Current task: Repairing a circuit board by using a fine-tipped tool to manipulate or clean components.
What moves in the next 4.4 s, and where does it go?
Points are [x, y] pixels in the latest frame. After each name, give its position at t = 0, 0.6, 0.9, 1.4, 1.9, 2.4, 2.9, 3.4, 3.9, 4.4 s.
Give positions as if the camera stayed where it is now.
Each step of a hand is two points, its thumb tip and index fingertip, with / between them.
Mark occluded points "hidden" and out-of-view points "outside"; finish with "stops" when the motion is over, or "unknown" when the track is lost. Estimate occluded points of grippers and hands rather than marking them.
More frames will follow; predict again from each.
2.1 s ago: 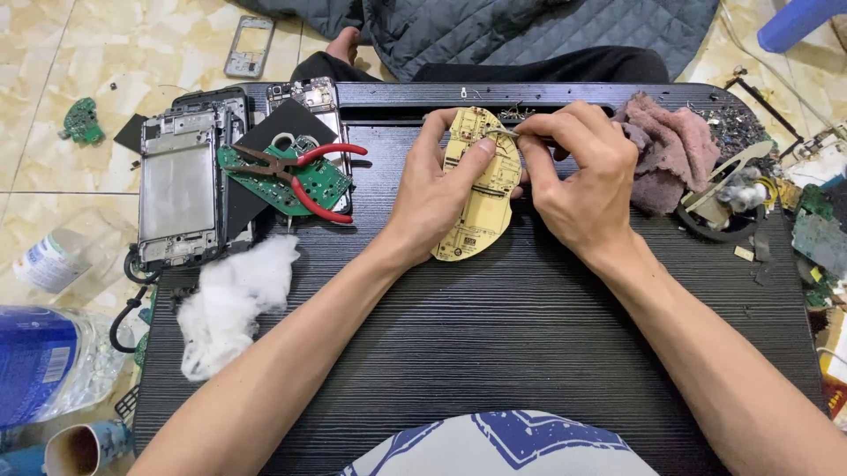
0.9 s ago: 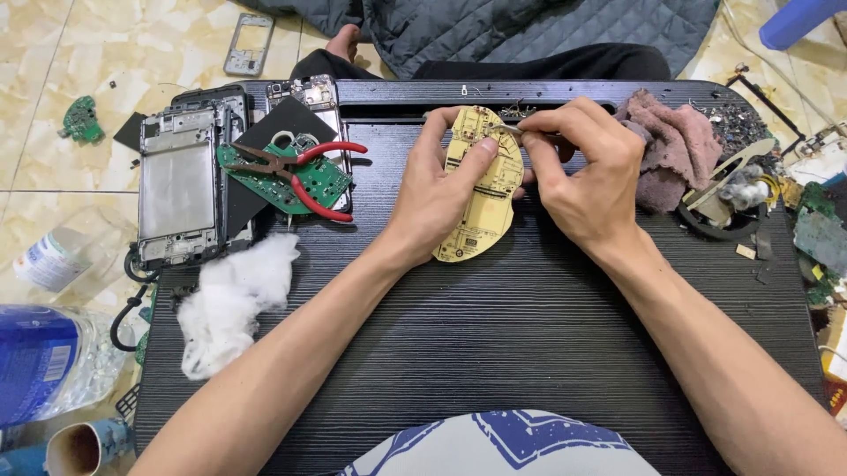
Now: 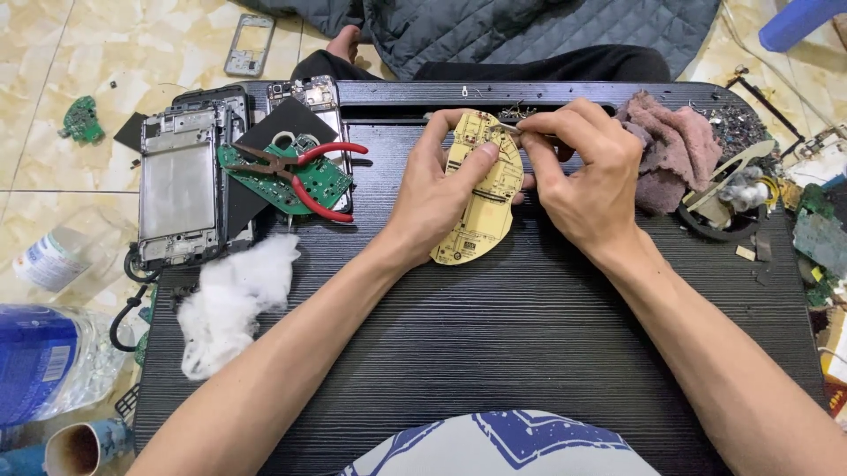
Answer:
metal tweezers: [543, 136] [538, 141] [539, 143] [564, 136] [565, 112] [574, 140] [575, 137] [570, 132] [569, 126] [571, 124]
left hand: [491, 147]/[485, 118] [492, 145]/[485, 116] [493, 148]/[485, 120] [497, 151]/[490, 125] [496, 151]/[492, 128] [506, 154]/[502, 128] [504, 153]/[500, 132] [499, 151]/[502, 128] stops
right hand: [524, 129]/[516, 129] [522, 132]/[512, 135] [519, 134]/[512, 135] [576, 115]/[548, 91] [601, 96]/[565, 98] [537, 147]/[541, 129] [539, 142]/[549, 129] [529, 141]/[543, 127] [533, 132]/[542, 120] [537, 122]/[543, 120]

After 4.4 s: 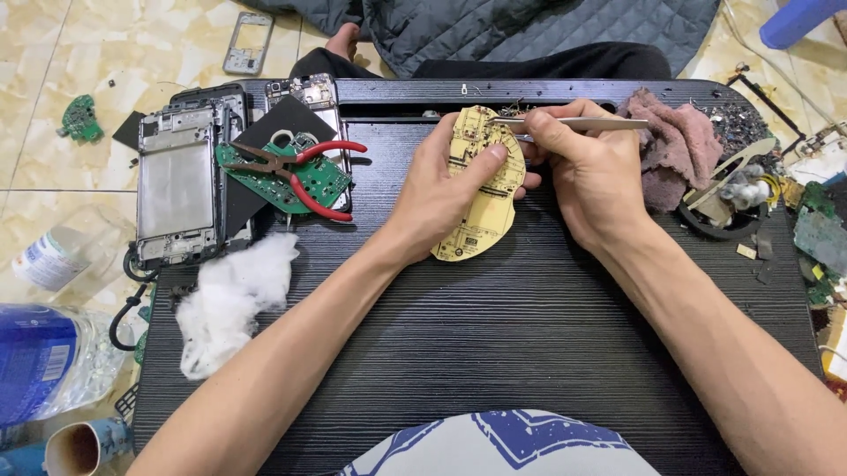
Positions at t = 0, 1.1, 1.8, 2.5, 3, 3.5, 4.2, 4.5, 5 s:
metal tweezers: [572, 123] [571, 126] [570, 134] [580, 131] [564, 138] [569, 135] [533, 115] [535, 123] [536, 123]
left hand: [504, 152]/[505, 126] [505, 155]/[501, 129] [504, 158]/[503, 133] [510, 171]/[510, 138] [503, 166]/[505, 136] [505, 160]/[498, 129] [483, 136]/[489, 111] [492, 141]/[496, 114] [495, 143]/[501, 117]
right hand: [538, 120]/[543, 119] [536, 123]/[548, 126] [526, 144]/[545, 126] [533, 127]/[551, 129] [523, 141]/[532, 130] [507, 134]/[528, 127] [609, 110]/[519, 81] [531, 132]/[522, 93] [532, 127]/[517, 115]

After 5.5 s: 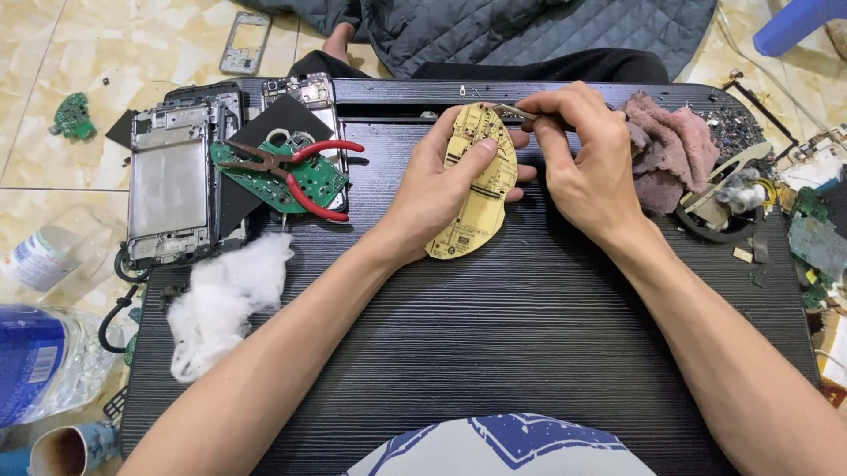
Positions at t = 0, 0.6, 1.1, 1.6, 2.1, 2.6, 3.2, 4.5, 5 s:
yellow circuit board: [475, 182] [478, 192] [481, 192] [480, 196] [483, 194] [479, 191] [480, 194] stops
metal tweezers: [539, 119] [543, 126] [548, 129] [551, 132] [538, 124] [535, 124] [549, 124] stops
left hand: [494, 143]/[500, 115] [500, 154]/[514, 128] [505, 154]/[522, 134] [503, 157]/[514, 143] [510, 160]/[525, 138] [499, 150]/[512, 133] [499, 155]/[520, 138] [510, 163]/[527, 151] [508, 161]/[528, 145]
right hand: [538, 123]/[521, 110] [540, 129]/[526, 117] [548, 129]/[533, 123] [543, 131]/[539, 129] [545, 130]/[537, 150] [536, 125]/[528, 131] [535, 135]/[523, 116] [532, 128]/[519, 112] [534, 135]/[521, 122]

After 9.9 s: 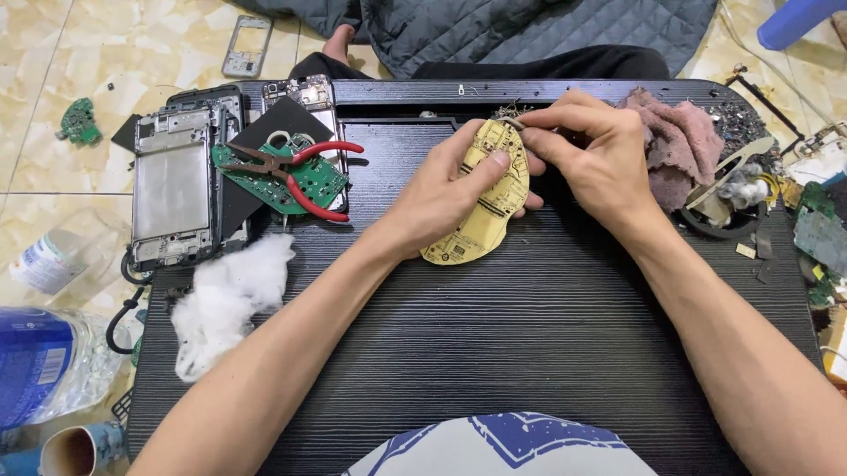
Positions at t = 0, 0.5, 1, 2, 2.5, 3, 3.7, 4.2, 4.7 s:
metal tweezers: [545, 131] [541, 137] [544, 128] [542, 133] [540, 135] [541, 138] [543, 129] [559, 120] [545, 129]
left hand: [506, 157]/[520, 137] [495, 160]/[525, 159] [496, 151]/[508, 142] [502, 157]/[518, 139] [502, 161]/[521, 146] [501, 163]/[517, 153] [503, 165]/[518, 156] [490, 144]/[504, 131] [495, 145]/[509, 127]
right hand: [529, 136]/[520, 124] [526, 141]/[517, 129] [531, 134]/[526, 124] [525, 138]/[519, 130] [526, 139]/[523, 134] [521, 142]/[522, 137] [528, 135]/[528, 130] [544, 120]/[538, 101] [534, 132]/[527, 114]

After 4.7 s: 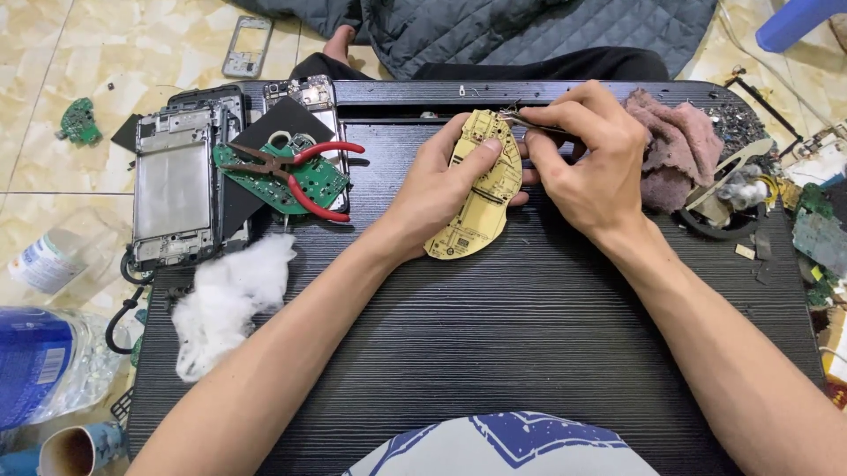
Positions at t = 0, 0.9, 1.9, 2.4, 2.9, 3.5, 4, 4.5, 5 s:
metal tweezers: [545, 128] [546, 129] [545, 129] [545, 128] [542, 130] [544, 121] [524, 128] [533, 128] [536, 128]

